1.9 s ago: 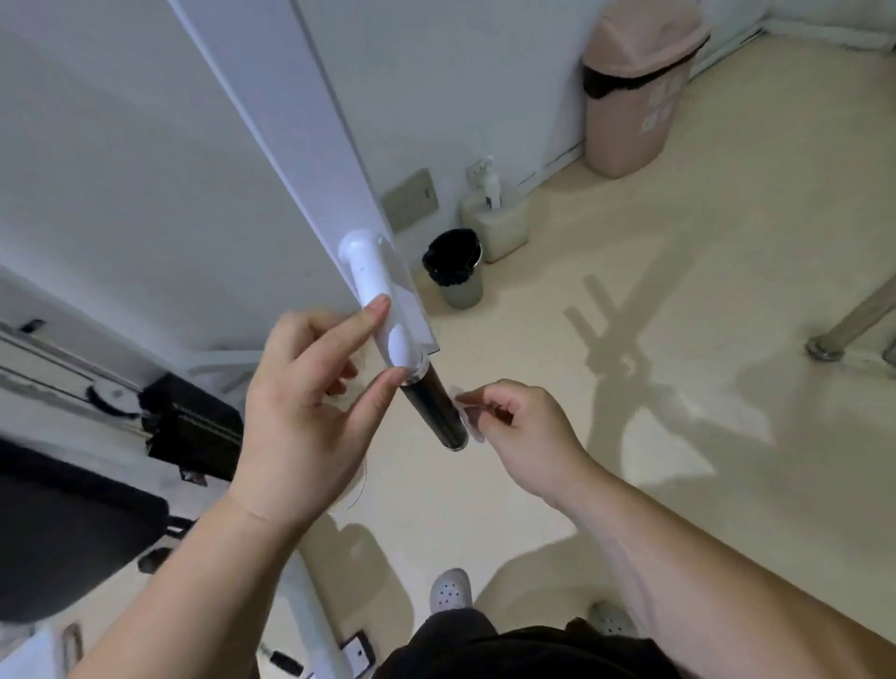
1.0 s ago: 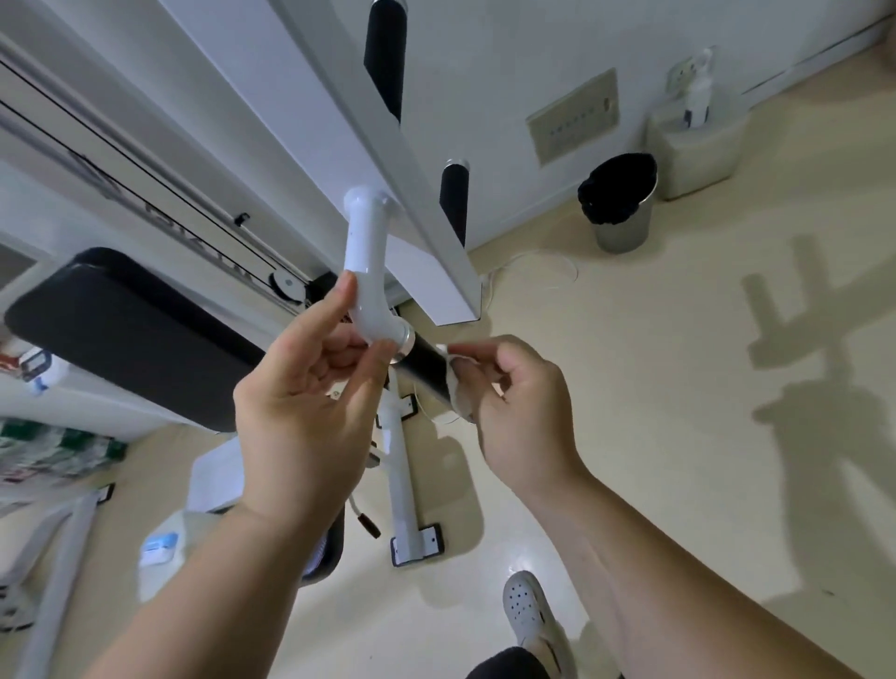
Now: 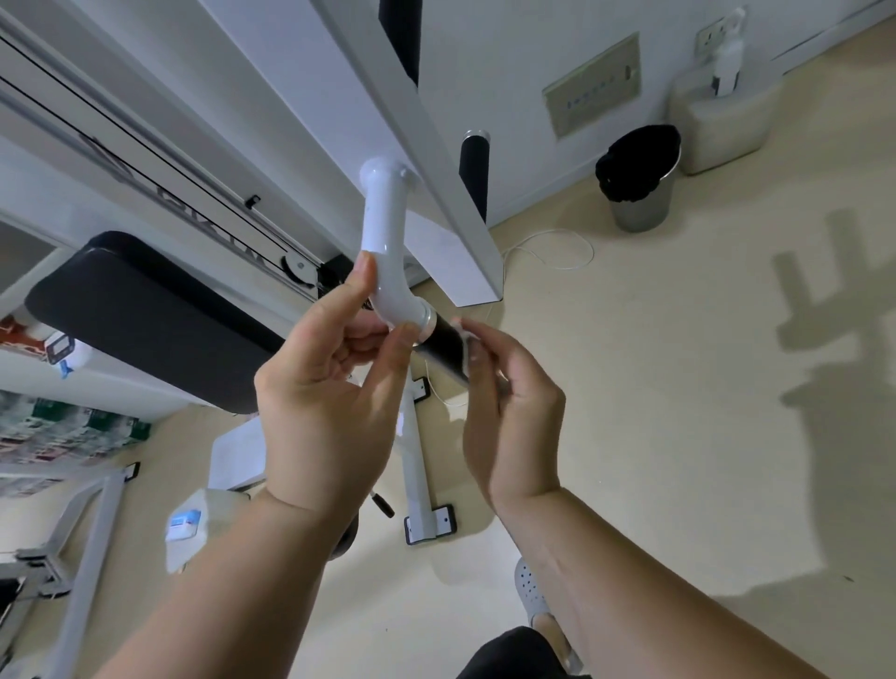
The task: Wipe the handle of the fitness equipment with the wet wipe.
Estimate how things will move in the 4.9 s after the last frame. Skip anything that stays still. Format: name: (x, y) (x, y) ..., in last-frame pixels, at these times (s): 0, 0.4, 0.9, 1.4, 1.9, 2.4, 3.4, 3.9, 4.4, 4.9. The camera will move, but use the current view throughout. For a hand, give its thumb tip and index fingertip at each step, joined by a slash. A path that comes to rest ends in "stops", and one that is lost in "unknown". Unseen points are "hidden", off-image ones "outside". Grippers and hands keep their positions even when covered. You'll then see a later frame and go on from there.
white wet wipe: (466, 344) (471, 339) (505, 362) (509, 392) (412, 430) (445, 440) (459, 366) (466, 375) (486, 381) (444, 375)
left hand: (408, 335)/(362, 266) (418, 332)/(379, 263) (413, 332)/(370, 265) (406, 330)/(361, 260) (425, 454)/(401, 419) (451, 433)/(450, 440) (463, 365)/(461, 374) (475, 373)/(465, 371) (497, 401)/(483, 408) (472, 389)/(454, 398)
right hand: (479, 339)/(463, 321) (489, 351)/(478, 322) (519, 370)/(491, 353) (520, 399)/(500, 380) (437, 429)/(404, 433) (464, 333)/(513, 289) (401, 323)/(421, 326) (421, 319)/(418, 320) (414, 320)/(426, 318) (403, 324)/(437, 331)

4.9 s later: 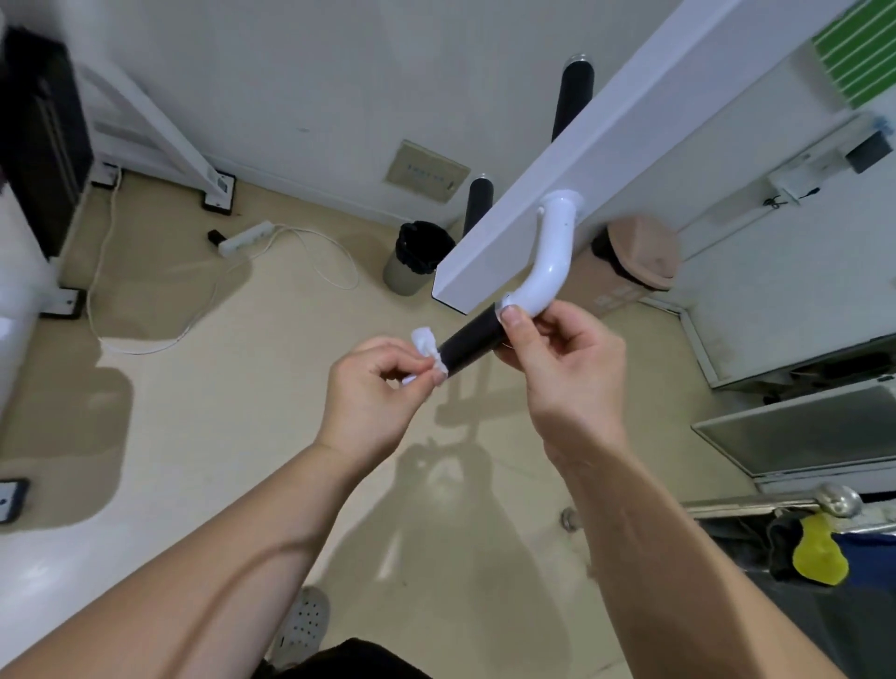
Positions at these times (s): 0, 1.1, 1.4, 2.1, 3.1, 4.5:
white wet wipe: (426, 350) (400, 376) (491, 311) (477, 370) (425, 181) (589, 71)
left hand: (440, 373)/(437, 374) (397, 371)/(402, 382) (483, 321)/(490, 327) (474, 369)/(496, 373) (432, 184)/(445, 168) (590, 76)/(596, 68)
right hand: (507, 307)/(504, 325) (496, 297)/(496, 322) (509, 310)/(510, 333) (547, 336)/(546, 358) (476, 208)/(543, 137) (559, 164)/(583, 151)

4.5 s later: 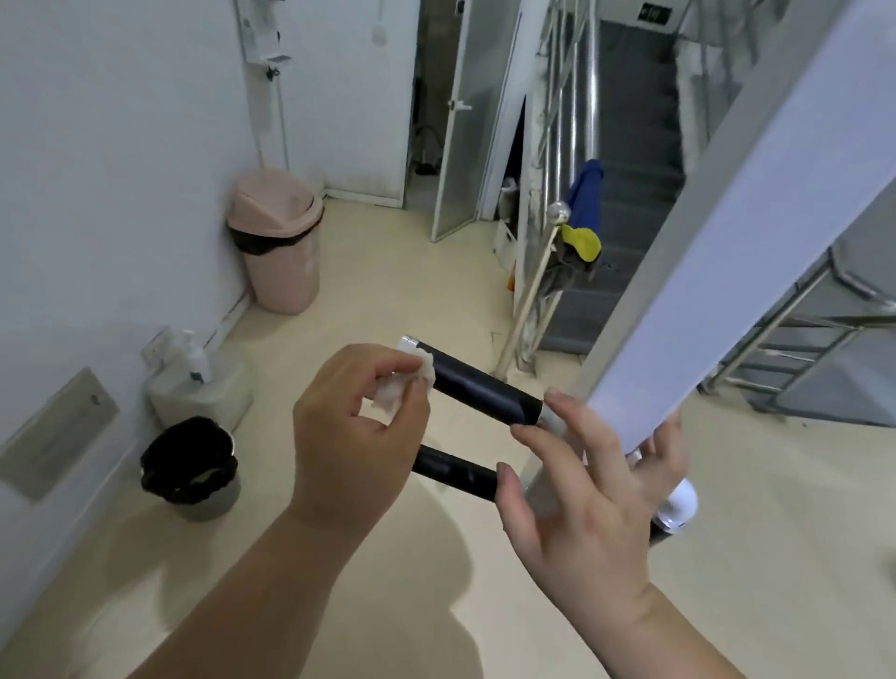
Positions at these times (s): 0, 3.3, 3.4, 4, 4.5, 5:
white wet wipe: (407, 375) (512, 375) (503, 373) (455, 353) (515, 365) (539, 362)
left hand: (410, 374)/(414, 369) (498, 386)/(510, 384) (475, 375)/(487, 371) (459, 366)/(461, 376) (515, 384)/(514, 378) (523, 373)/(528, 369)
right hand: (518, 453)/(525, 431) (574, 435)/(604, 358) (584, 438)/(592, 371) (575, 432)/(591, 363) (576, 440)/(585, 368) (572, 432)/(585, 363)

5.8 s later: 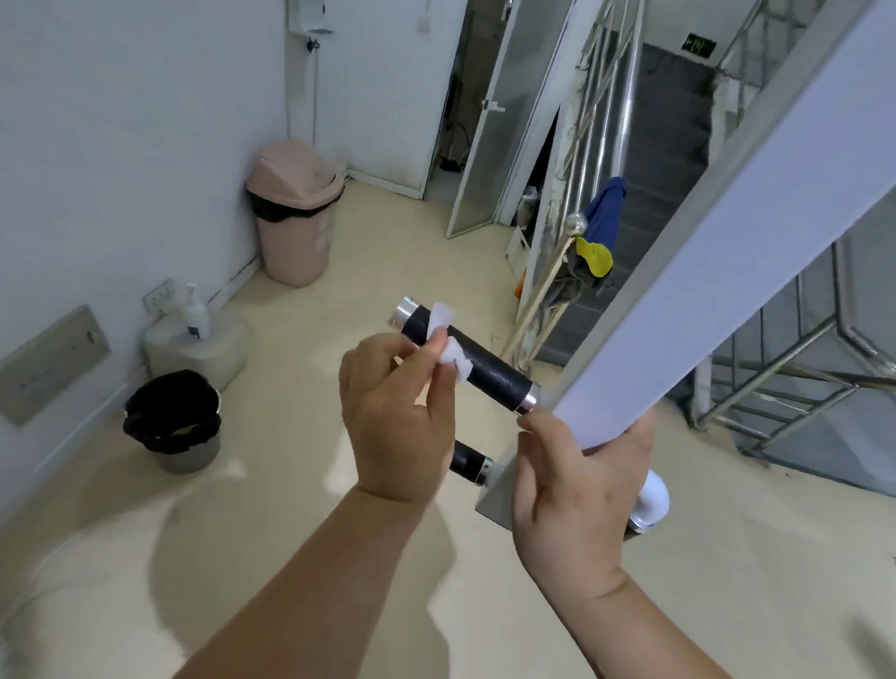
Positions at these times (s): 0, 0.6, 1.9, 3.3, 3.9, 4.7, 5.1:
white wet wipe: (449, 346) (437, 363) (453, 366) (468, 367) (453, 346) (411, 460) (439, 503)
left hand: (430, 350)/(429, 331) (426, 363)/(433, 354) (438, 350)/(431, 379) (476, 363)/(489, 370) (468, 359)/(457, 358) (404, 455)/(404, 451) (424, 497)/(426, 493)
right hand: (518, 439)/(548, 389) (523, 468)/(526, 424) (499, 486)/(518, 422) (507, 461)/(533, 415) (512, 463)/(534, 418) (502, 486)/(527, 418) (533, 480)/(513, 445)

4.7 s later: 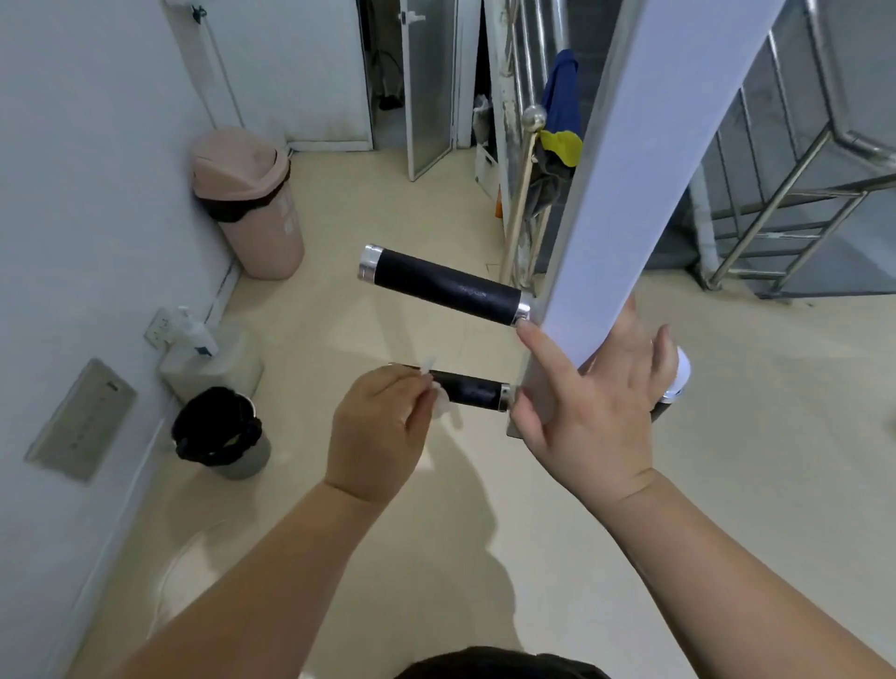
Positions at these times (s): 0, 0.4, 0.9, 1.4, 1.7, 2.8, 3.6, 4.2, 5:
white wet wipe: (435, 388) (473, 417) (455, 388) (439, 361) (430, 345) (487, 396) (441, 379) (472, 382) (440, 374)
left hand: (427, 385)/(426, 382) (458, 416)/(459, 412) (488, 370)/(486, 375) (498, 374)/(499, 385) (435, 353)/(433, 360) (475, 385)/(468, 406) (442, 378)/(440, 393) (472, 379)/(470, 391) (439, 385)/(446, 396)
right hand: (525, 382)/(529, 310) (552, 366)/(524, 341) (555, 363)/(535, 346) (565, 357)/(540, 334) (553, 353)/(533, 338) (530, 380)/(548, 340) (528, 377)/(548, 338) (531, 374)/(548, 334) (525, 359)/(545, 326)

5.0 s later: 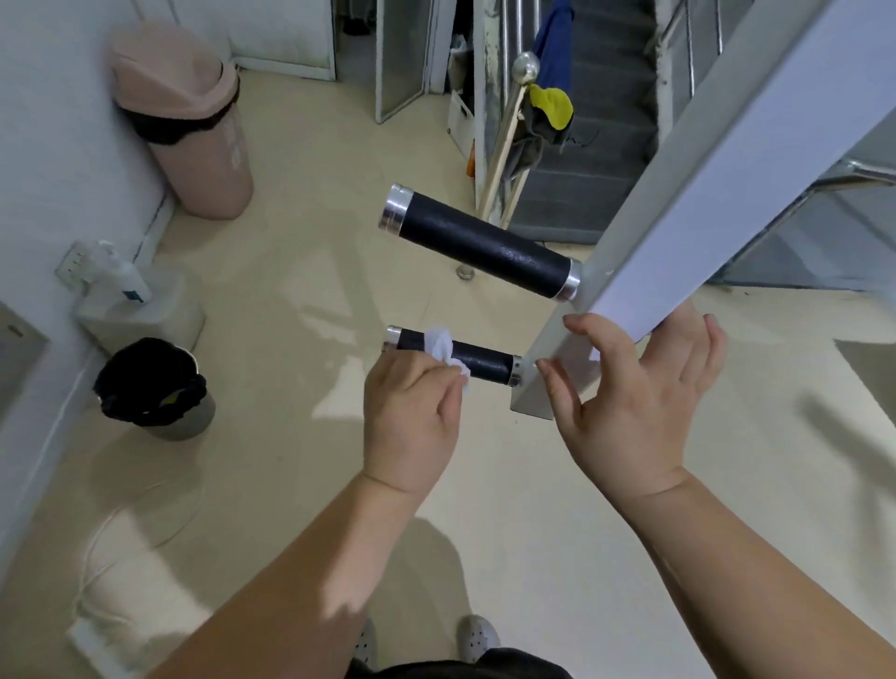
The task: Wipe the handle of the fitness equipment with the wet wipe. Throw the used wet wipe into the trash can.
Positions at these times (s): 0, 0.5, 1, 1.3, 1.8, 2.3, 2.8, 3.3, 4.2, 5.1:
white wet wipe: (445, 353) (502, 371) (498, 366) (419, 358) (428, 347) (460, 355) (492, 362) (487, 364) (289, 386) outside
left hand: (444, 366)/(450, 378) (496, 368)/(508, 371) (479, 364)/(484, 370) (405, 360)/(410, 359) (416, 344)/(415, 345) (495, 341)/(501, 362) (503, 359)/(503, 363) (489, 354)/(489, 366) (278, 388)/(282, 388) outside
right hand: (550, 345)/(582, 311) (556, 374)/(569, 305) (553, 395)/(572, 313) (552, 389)/(575, 313) (553, 380)/(576, 306) (561, 369)/(574, 312) (562, 361)/(577, 315) (560, 367)/(574, 316) (389, 493)/(378, 419) outside

